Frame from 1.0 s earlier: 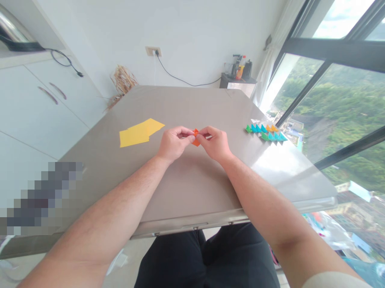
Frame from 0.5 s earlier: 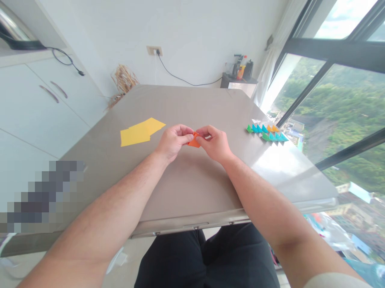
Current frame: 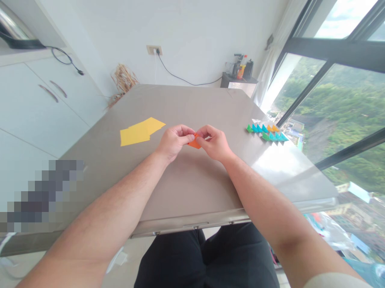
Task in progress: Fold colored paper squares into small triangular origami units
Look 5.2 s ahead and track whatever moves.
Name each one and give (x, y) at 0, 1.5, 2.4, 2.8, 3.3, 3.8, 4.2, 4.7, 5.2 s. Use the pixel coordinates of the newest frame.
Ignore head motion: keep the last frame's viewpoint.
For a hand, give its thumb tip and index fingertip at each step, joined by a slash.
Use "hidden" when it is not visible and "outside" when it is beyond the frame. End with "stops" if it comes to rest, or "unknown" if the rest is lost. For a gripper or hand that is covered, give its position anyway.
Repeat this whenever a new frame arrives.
orange folded paper: (195, 141) (195, 143) (192, 139) (191, 138) (190, 136) (190, 137) (194, 140) (195, 129) (196, 126)
left hand: (195, 137)/(194, 135) (196, 136)/(195, 137) (189, 130)/(189, 133) (188, 129)/(188, 132) (184, 127)/(184, 129) (185, 127)/(186, 130) (191, 133)/(189, 136) (191, 132)/(189, 135) (192, 130)/(190, 134)
right hand: (198, 138)/(198, 139) (196, 138)/(199, 140) (196, 139)/(198, 136) (195, 138)/(196, 137) (194, 136)/(198, 139) (195, 136)/(199, 141) (201, 141)/(204, 144) (194, 136)/(197, 136) (193, 132)/(200, 137)

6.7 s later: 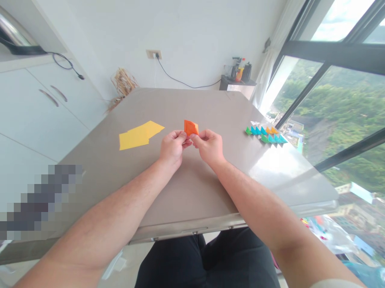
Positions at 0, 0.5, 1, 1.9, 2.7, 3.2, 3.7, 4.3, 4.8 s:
orange folded paper: (191, 129) (194, 129) (195, 130) (187, 137) stops
left hand: (188, 132)/(187, 135) (189, 133)/(188, 136) (191, 134)/(191, 137) (193, 133)/(193, 135) (194, 134)/(192, 136) (195, 134)/(194, 139) (192, 134)/(191, 136) (194, 135)/(193, 136) (195, 136)/(194, 137)
right hand: (191, 136)/(196, 142) (195, 132)/(197, 138) (199, 130)/(199, 135) (192, 137)/(194, 140) (195, 137)/(194, 138) stops

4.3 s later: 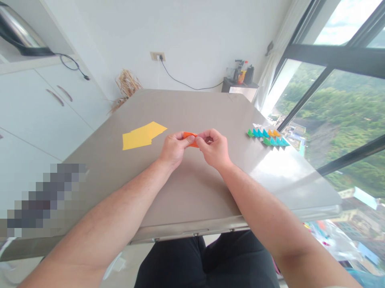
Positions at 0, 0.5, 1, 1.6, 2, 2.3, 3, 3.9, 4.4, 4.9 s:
orange folded paper: (190, 138) (191, 139) (189, 137) (189, 137) (189, 137) (189, 138) (194, 135) (199, 139) (199, 141) (192, 138)
left hand: (197, 136)/(196, 138) (198, 137)/(197, 138) (195, 134)/(194, 135) (193, 133)/(193, 135) (194, 134)/(192, 135) (195, 136)/(192, 136) (198, 136)/(197, 134) (202, 142)/(198, 138) (202, 145)/(198, 140) (195, 141)/(194, 138)

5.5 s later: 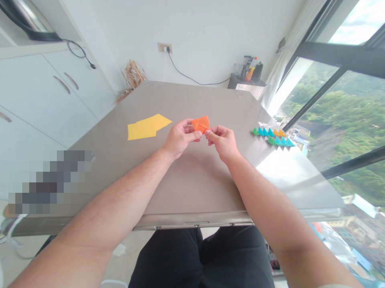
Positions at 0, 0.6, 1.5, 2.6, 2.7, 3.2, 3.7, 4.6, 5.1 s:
orange folded paper: (201, 124) (203, 126) (200, 128) (206, 133) (207, 132) (204, 131) stops
left hand: (203, 133)/(201, 123) (202, 135)/(199, 127) (198, 131)/(195, 123) (204, 135)/(202, 132) (205, 136)/(204, 133) (201, 133)/(201, 131) stops
right hand: (205, 132)/(208, 137) (203, 134)/(208, 139) (203, 132)/(205, 124) (203, 137)/(205, 139) (205, 136)/(206, 138) (205, 135)/(204, 134) (208, 136)/(203, 130) (212, 136)/(204, 131) (212, 135)/(205, 130)

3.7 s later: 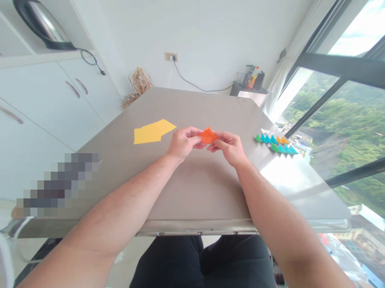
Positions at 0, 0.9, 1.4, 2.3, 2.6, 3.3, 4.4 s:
right hand: (213, 142)/(208, 136) (216, 142)/(209, 137) (216, 141)/(209, 136) (216, 141)/(210, 137) (216, 142)/(213, 138) (208, 140)/(210, 138) (210, 139)/(210, 144)

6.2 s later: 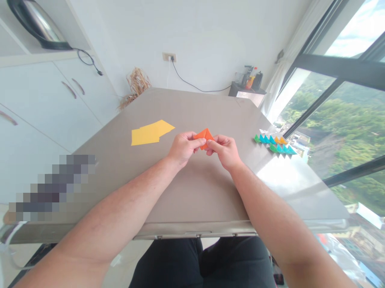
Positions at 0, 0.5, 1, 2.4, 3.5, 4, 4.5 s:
orange folded paper: (205, 137) (207, 138) (204, 133) (206, 141) (205, 143) stops
left hand: (207, 141)/(202, 144) (203, 137)/(202, 143) (198, 134)/(200, 140) (204, 141)/(204, 137) (206, 139)/(203, 135) (207, 141)/(205, 141) (208, 141)/(205, 141)
right hand: (206, 142)/(208, 148) (209, 141)/(211, 146) (210, 136)/(210, 135) (211, 143)/(204, 139) (206, 141)/(206, 141) (205, 143)/(206, 144) (205, 143)/(206, 145)

